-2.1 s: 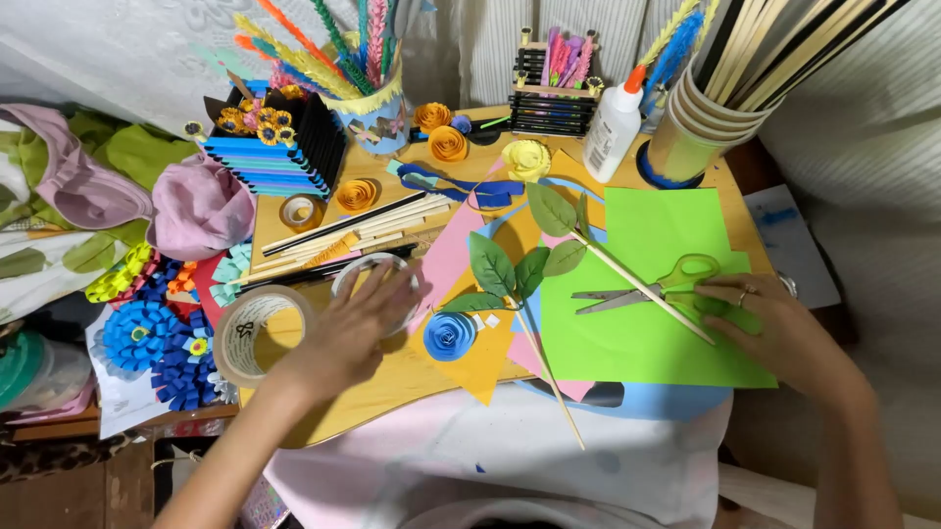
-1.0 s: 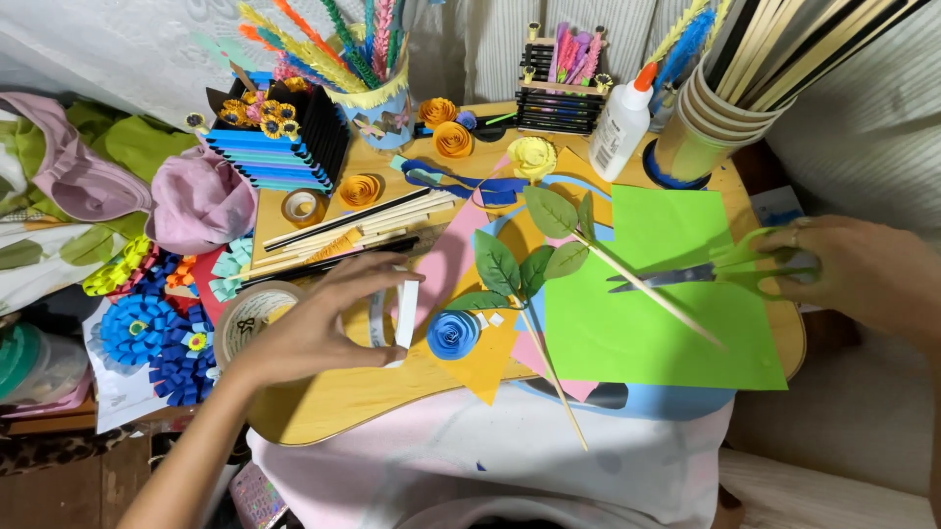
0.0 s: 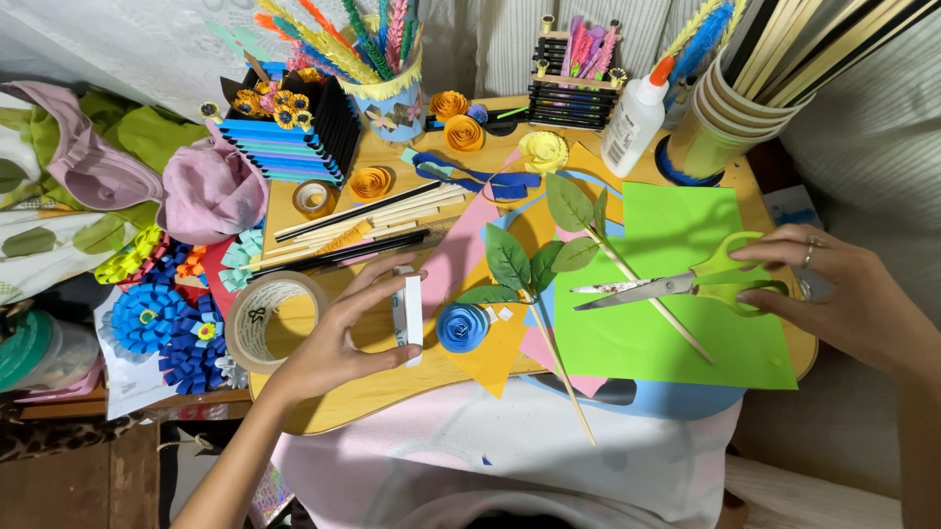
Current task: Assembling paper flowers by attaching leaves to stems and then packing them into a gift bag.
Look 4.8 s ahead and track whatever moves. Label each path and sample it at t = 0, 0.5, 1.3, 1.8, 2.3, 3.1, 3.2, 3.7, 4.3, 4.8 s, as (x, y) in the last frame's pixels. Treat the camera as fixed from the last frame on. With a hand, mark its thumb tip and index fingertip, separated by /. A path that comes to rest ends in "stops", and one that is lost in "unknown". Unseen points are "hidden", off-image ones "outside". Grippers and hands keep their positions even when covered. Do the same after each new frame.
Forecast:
green-handled scissors: (691, 282) (659, 296) (542, 305) (536, 290) (523, 291) (516, 291) (515, 291) (513, 293) (530, 264) (526, 285)
left hand: (416, 351)/(420, 276) (423, 355)/(432, 276) (422, 365)/(432, 284) (419, 362)/(429, 282) (421, 362)/(428, 281) (423, 366)/(430, 287) stops
right hand: (746, 303)/(735, 259) (700, 328)/(687, 289) (602, 321)/(580, 299) (595, 302)/(575, 290) (570, 301)/(560, 300) (560, 298)/(555, 301) (560, 299)/(554, 303) (559, 303)/(550, 303) (584, 284)/(567, 270) (584, 293)/(568, 285)

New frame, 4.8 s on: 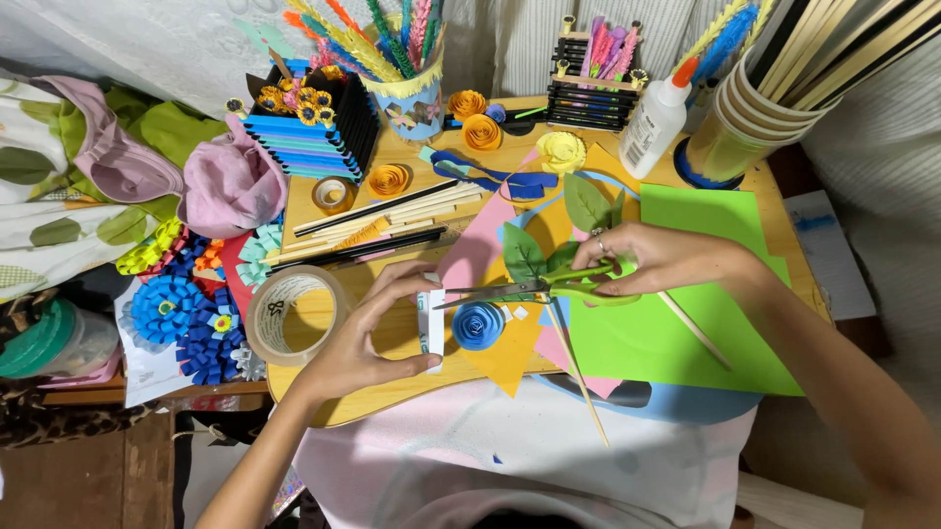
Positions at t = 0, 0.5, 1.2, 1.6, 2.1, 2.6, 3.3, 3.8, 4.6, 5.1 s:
green-handled scissors: (540, 285) (521, 291) (518, 292) (516, 291) (518, 284) (676, 313) (635, 319) stops
white tape roll: (431, 323) (430, 324) (433, 324) (435, 325) (428, 321) (418, 306) (410, 305) stops
orange paper rose on leafy stick: (548, 304) (548, 304) (548, 304) (548, 304) (548, 304) (548, 304) (544, 294) (541, 295) (529, 323) (570, 334)
left hand: (438, 366)/(443, 287) (438, 366)/(442, 290) (438, 366)/(445, 292) (439, 366)/(446, 293) (430, 362)/(436, 275) (442, 341)/(444, 254) (533, 419)/(578, 380) (528, 412)/(542, 345) (557, 379)/(558, 346) (574, 378)/(570, 372)
right hand: (597, 294)/(582, 286) (567, 299)/(559, 295) (561, 293)/(558, 294) (560, 292)/(560, 296) (570, 300)/(559, 282) (714, 361)/(740, 308) (582, 404)/(584, 365) (556, 402)/(564, 405) (558, 411)/(605, 397) (595, 372)/(629, 320)

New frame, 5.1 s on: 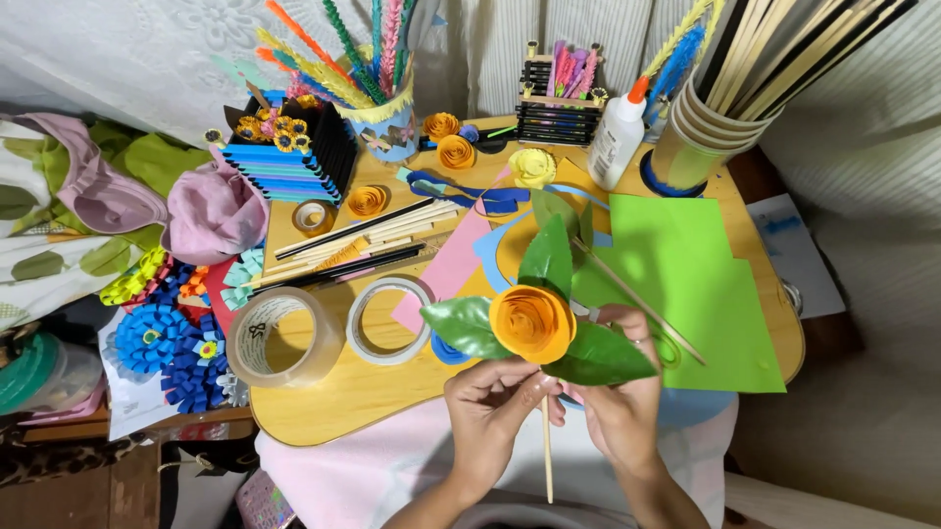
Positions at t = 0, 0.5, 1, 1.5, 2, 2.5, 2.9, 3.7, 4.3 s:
orange paper rose on leafy stick: (538, 338) (540, 334) (565, 330) (537, 312) (535, 316) (544, 329) stops
left hand: (548, 382)/(543, 375) (545, 374)/(540, 362) (541, 360)/(535, 404) (529, 338)/(529, 337) (524, 351)/(526, 359) (535, 365)/(537, 373) (534, 369)/(540, 369) (531, 369)/(546, 362) (531, 371)/(545, 353)
right hand: (566, 374)/(597, 323) (553, 353)/(582, 304) (555, 353)/(583, 302) (567, 348)/(601, 324) (568, 344)/(573, 339) (563, 366)/(566, 358) (557, 366)/(562, 359) (557, 356)/(567, 355) (555, 361)/(576, 352)

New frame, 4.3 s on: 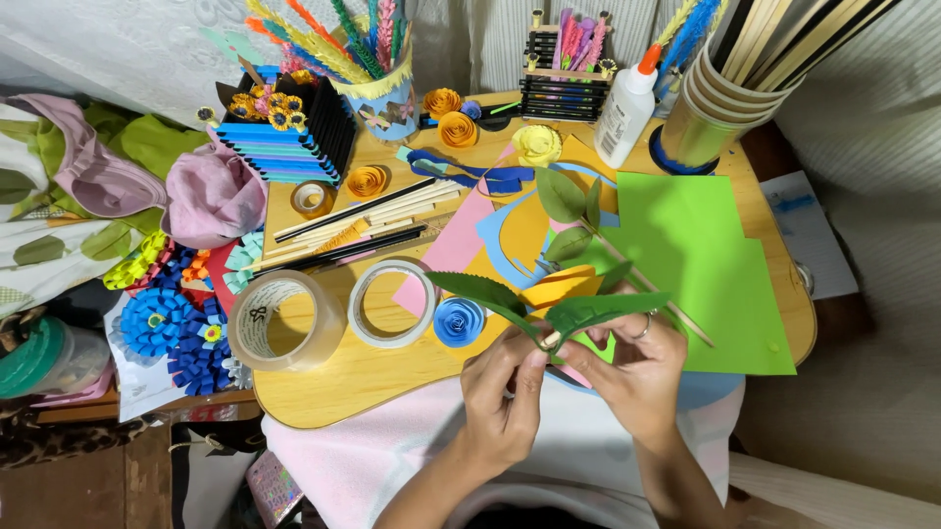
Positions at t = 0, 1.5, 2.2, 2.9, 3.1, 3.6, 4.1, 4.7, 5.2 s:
orange paper rose on leafy stick: (551, 317) (541, 367) (544, 341) (547, 310) (548, 310) (548, 309) (544, 309) (540, 316) (560, 311)
left hand: (537, 356)/(552, 338) (549, 386)/(557, 371) (548, 369)/(536, 369) (542, 356)/(549, 365) (540, 356)/(550, 365) (539, 361)/(551, 374) (535, 355)/(560, 359) (514, 351)/(537, 366) (538, 348)/(561, 356)
right hand: (561, 345)/(583, 336) (560, 377)/(574, 377) (573, 366)/(579, 344) (561, 342)/(561, 333) (558, 346)/(560, 335) (552, 354)/(566, 338) (572, 335)/(571, 333) (573, 334)/(590, 352) (565, 329)/(570, 337)

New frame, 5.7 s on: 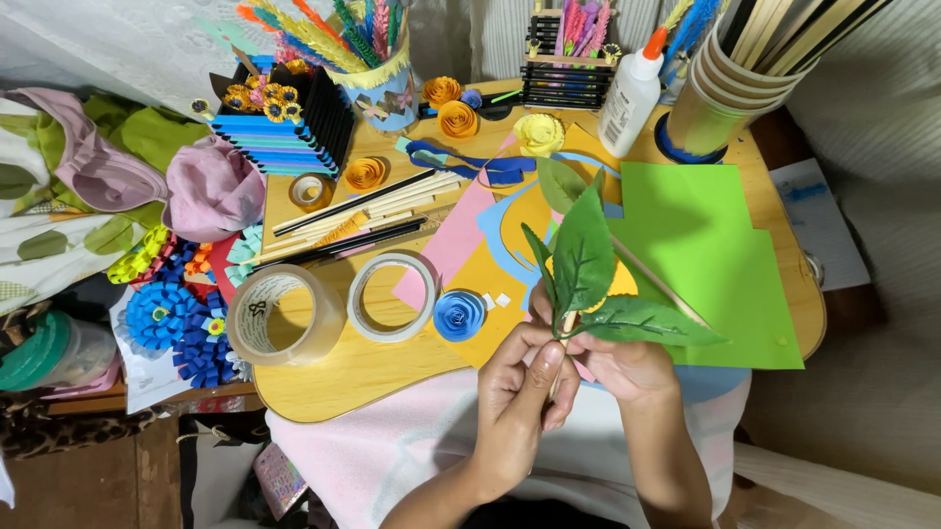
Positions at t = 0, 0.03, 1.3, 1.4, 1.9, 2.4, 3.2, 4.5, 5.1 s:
orange paper rose on leafy stick: (573, 304) (573, 304) (552, 299) (553, 300) (556, 304) (558, 307) (556, 306) (568, 342) (570, 319)
left hand: (554, 349)/(566, 363) (553, 349)/(566, 364) (546, 353)/(542, 344) (547, 354)/(544, 346) (553, 357)/(550, 341) (555, 359)/(544, 361) (548, 356)/(533, 353) (569, 376)/(564, 377) (554, 373)/(555, 370)
right hand: (573, 338)/(563, 330) (573, 338)/(564, 329) (570, 351)/(569, 340) (571, 347)/(569, 340) (574, 343)/(573, 333) (573, 340)/(576, 337) (569, 351)/(586, 328) (585, 372)/(599, 367) (580, 355)/(572, 368)

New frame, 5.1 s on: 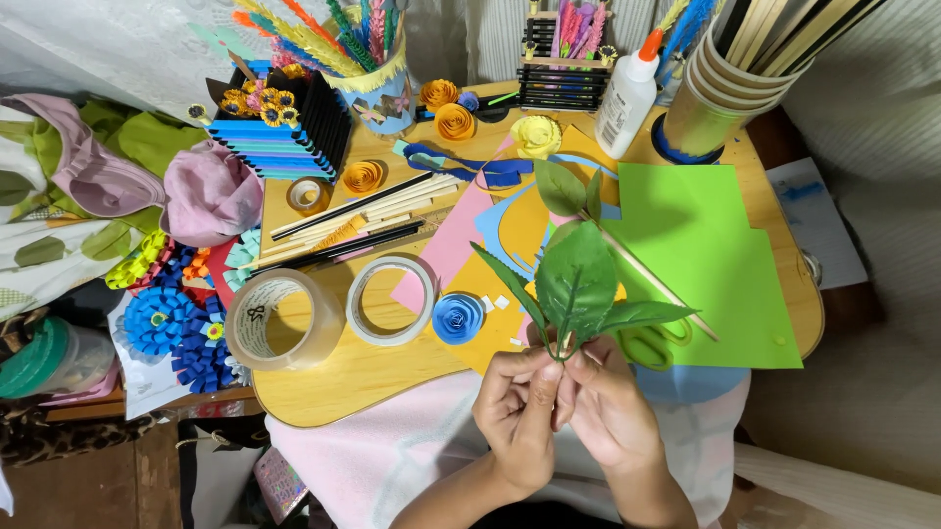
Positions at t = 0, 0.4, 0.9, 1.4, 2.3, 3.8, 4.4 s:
orange paper rose on leafy stick: (566, 319) (562, 319) (596, 358) (564, 319) (560, 325) (562, 328) (573, 348)
left hand: (551, 373)/(552, 370) (549, 376)/(549, 372) (564, 400)/(566, 397) (560, 379)/(550, 381) (562, 378)/(556, 377) (561, 372)/(541, 373) (572, 386)/(542, 387)
right hand: (577, 355)/(569, 369) (574, 355)/(572, 411) (618, 299)/(601, 361) (607, 378)/(605, 367) (581, 353)/(588, 343) (580, 350)/(595, 342) (576, 361)/(585, 360)

